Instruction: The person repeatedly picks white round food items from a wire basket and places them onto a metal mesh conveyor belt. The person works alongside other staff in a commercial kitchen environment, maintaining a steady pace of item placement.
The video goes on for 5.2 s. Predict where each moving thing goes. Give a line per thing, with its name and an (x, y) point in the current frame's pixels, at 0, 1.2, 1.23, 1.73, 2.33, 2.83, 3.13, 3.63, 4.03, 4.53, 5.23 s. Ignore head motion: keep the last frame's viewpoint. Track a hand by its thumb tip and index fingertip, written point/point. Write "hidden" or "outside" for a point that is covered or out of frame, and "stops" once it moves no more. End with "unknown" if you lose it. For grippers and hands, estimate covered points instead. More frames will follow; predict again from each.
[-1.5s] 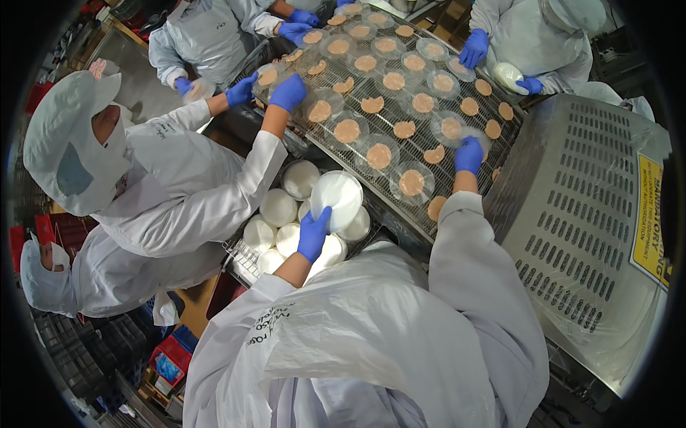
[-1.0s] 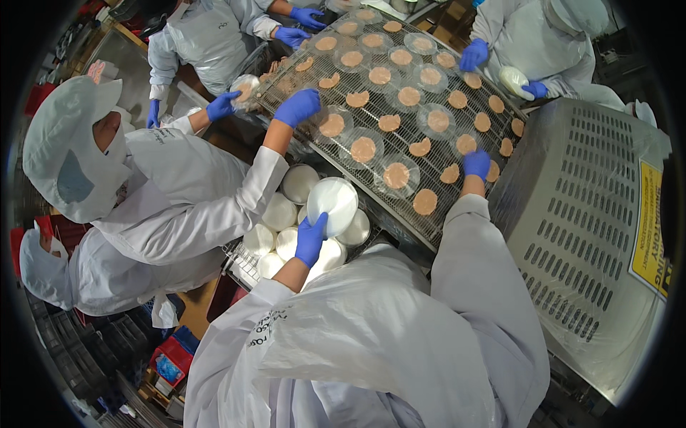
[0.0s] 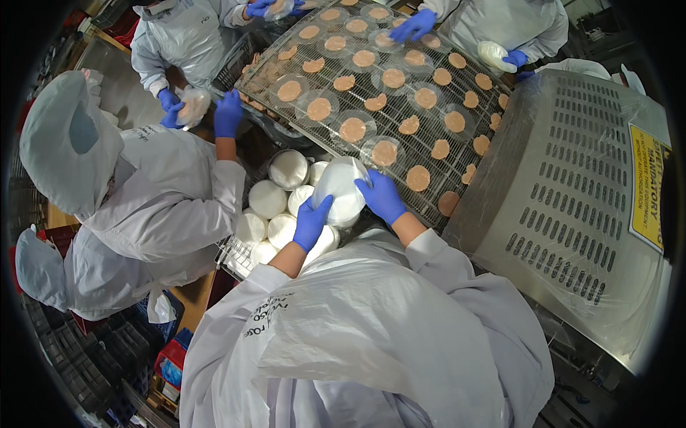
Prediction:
thin stack of round plastic sheets: (339, 195) (323, 183) (321, 183) (330, 176) (329, 196) (334, 198) (336, 204) (330, 185) (320, 179) (325, 173) (315, 173)
clear round plastic sheet: (347, 177) (382, 121) (404, 118) (483, 125) (441, 114) stops
clear round plastic sheet: hidden hidden hidden hidden hidden (409, 164) (424, 196) (281, 61) stops
clear round plastic sheet: hidden hidden hidden hidden hidden hidden hidden (451, 116) (440, 108) (476, 114) hidden
left hand: (331, 199)/(330, 194) (318, 192)/(319, 189) (316, 192)/(317, 190) (321, 186)/(321, 179) (318, 202)/(319, 198) (323, 208)/(323, 205) (327, 212)/(328, 210) (323, 198)/(323, 194) (312, 193)/(312, 190) (318, 184)/(319, 183) (310, 186)/(310, 183)
right hand: (358, 184)/(361, 176) (401, 130)/(398, 128) (421, 122)/(418, 122) (464, 123)/(467, 121) (368, 181)/(362, 175) (398, 174)/(396, 160) (401, 201)/(406, 186) (451, 107)/(451, 106) (454, 111)/(457, 107) (468, 119)/(469, 118) (372, 163)/(363, 156)

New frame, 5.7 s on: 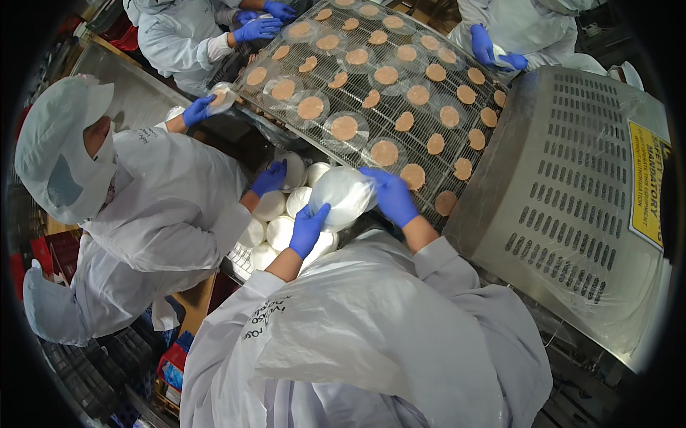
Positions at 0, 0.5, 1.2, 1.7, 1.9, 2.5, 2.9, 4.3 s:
thin stack of round plastic sheets: (339, 198) (328, 196) (320, 177) (317, 159) (323, 165) (323, 179) (317, 199) (342, 196)
clear round plastic sheet: (356, 190) (420, 180) (382, 134) stops
clear round plastic sheet: hidden hidden (337, 136) (379, 110) (476, 92) hidden hidden hidden
left hand: (327, 205)/(328, 201) (319, 207)/(320, 203) (314, 185)/(316, 185) (312, 169)/(313, 166) (315, 175)/(316, 172) (317, 192)/(317, 187) (306, 206)/(308, 202) (327, 202)/(330, 199)
right hand: (369, 179)/(368, 175) (411, 196)/(411, 182) (352, 133)/(353, 138) (406, 109)/(401, 106) (466, 99)/(467, 99) (469, 121)/(475, 120) (347, 172)/(348, 168) (368, 180)/(367, 178)

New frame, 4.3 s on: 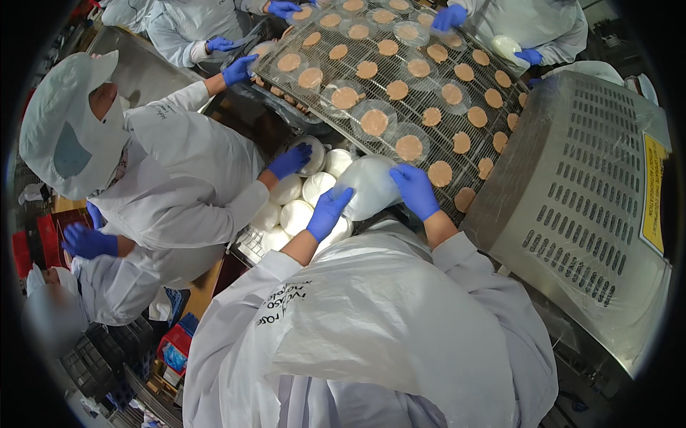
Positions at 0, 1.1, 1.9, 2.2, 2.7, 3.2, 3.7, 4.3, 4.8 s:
thin stack of round plastic sheets: (366, 187) (368, 148) (343, 111) (339, 104) (350, 120) (330, 132) (290, 168) (308, 175) (323, 147)
left hand: (350, 193)/(352, 191) (353, 155)/(353, 160) (334, 119)/(334, 122) (331, 113)/(330, 112) (340, 123)/(341, 127) (324, 139)/(325, 136) (284, 175)/(291, 179) (303, 165)/(312, 166) (319, 152)/(327, 151)
right hand: (393, 173)/(392, 170) (407, 116)/(402, 111) (445, 42)/(440, 39) (438, 73)/(440, 61) (472, 72)/(468, 69) (447, 97)/(450, 89) (369, 109)/(365, 103) (336, 141)/(336, 135) (443, 106)/(443, 103)

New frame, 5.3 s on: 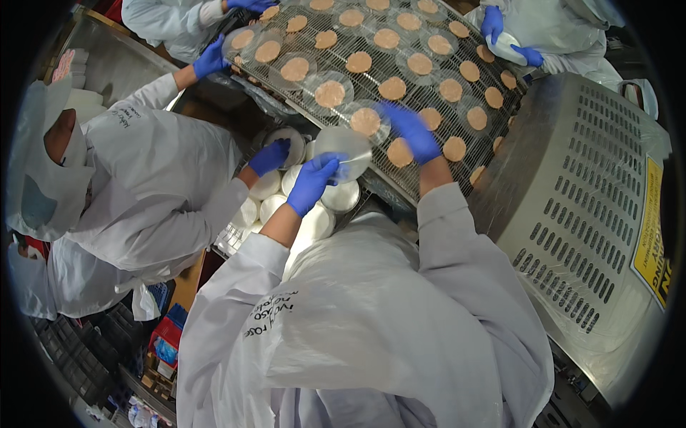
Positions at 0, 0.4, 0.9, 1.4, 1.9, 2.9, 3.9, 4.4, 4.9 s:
thick stack of round plastic sheets: hidden hidden (271, 206) (271, 206) (283, 194) (332, 148) (324, 181) (328, 181) (314, 182)
clear round plastic sheet: hidden hidden hidden hidden hidden hidden hidden (409, 150) (390, 148)
left hand: (336, 160)/(345, 157) (299, 187)/(308, 183) (267, 211)/(273, 206) (260, 184)/(262, 184) (261, 181)/(259, 182) (309, 163)/(306, 153) (304, 200)/(301, 189) (312, 203)/(309, 193) (295, 198)/(291, 189)
right hand: (396, 120)/(394, 115) (390, 123)/(390, 111) (325, 182)/(322, 168) (277, 162)/(280, 155) (268, 175)/(270, 164) (458, 107)/(463, 94) (349, 177)/(353, 167) (406, 168)/(408, 151) (454, 77)/(455, 76)

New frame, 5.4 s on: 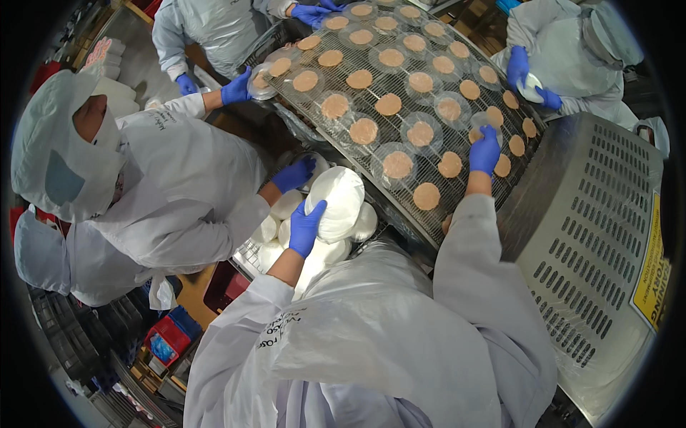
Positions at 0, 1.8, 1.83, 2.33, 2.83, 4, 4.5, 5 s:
thick stack of round plastic sheets: (334, 203) (327, 221) (325, 224) (338, 213) (356, 216) (338, 215) (328, 204) (335, 209)
left hand: (324, 204)/(322, 197) (316, 227)/(313, 219) (315, 227)/(312, 219) (327, 217)/(323, 208) (344, 220)/(338, 210) (326, 219)/(323, 212) (318, 208)/(316, 202) (326, 213)/(322, 206)
right hand: (472, 140)/(473, 131) (367, 148)/(364, 132) (358, 144)/(355, 129) (355, 192)/(359, 187) (478, 136)/(480, 136) (483, 165)/(483, 160) (457, 139)/(456, 131) (376, 161)/(378, 155)

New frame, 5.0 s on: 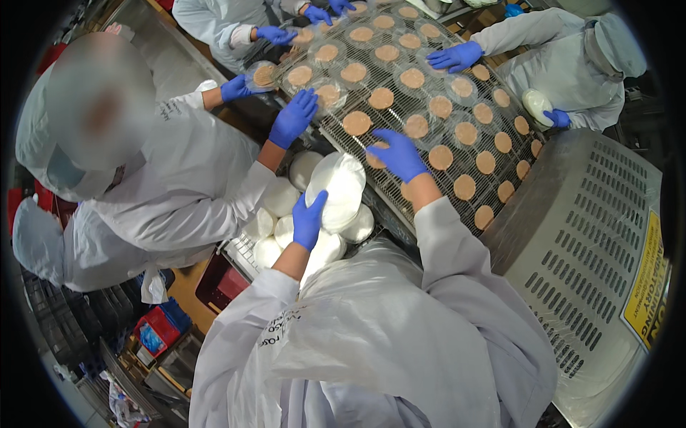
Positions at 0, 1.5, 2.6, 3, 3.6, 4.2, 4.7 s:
thick stack of round plastic sheets: (336, 192) (337, 204) (360, 190) (366, 180) (372, 187) (368, 196) (368, 194)
clear round plastic sheet: hidden hidden hidden (466, 145) (511, 189) stops
left hand: (325, 194)/(322, 188) (327, 203)/(323, 195) (351, 191)/(347, 184) (358, 172)/(354, 166) (364, 181)/(359, 172) (354, 195)/(354, 181) (357, 190)/(349, 183)
right hand: (380, 146)/(382, 141) (444, 137)/(446, 133) (450, 141)/(450, 135) (429, 140)/(427, 138) (408, 167)/(410, 163) (473, 150)/(471, 144) (427, 156)/(429, 153)

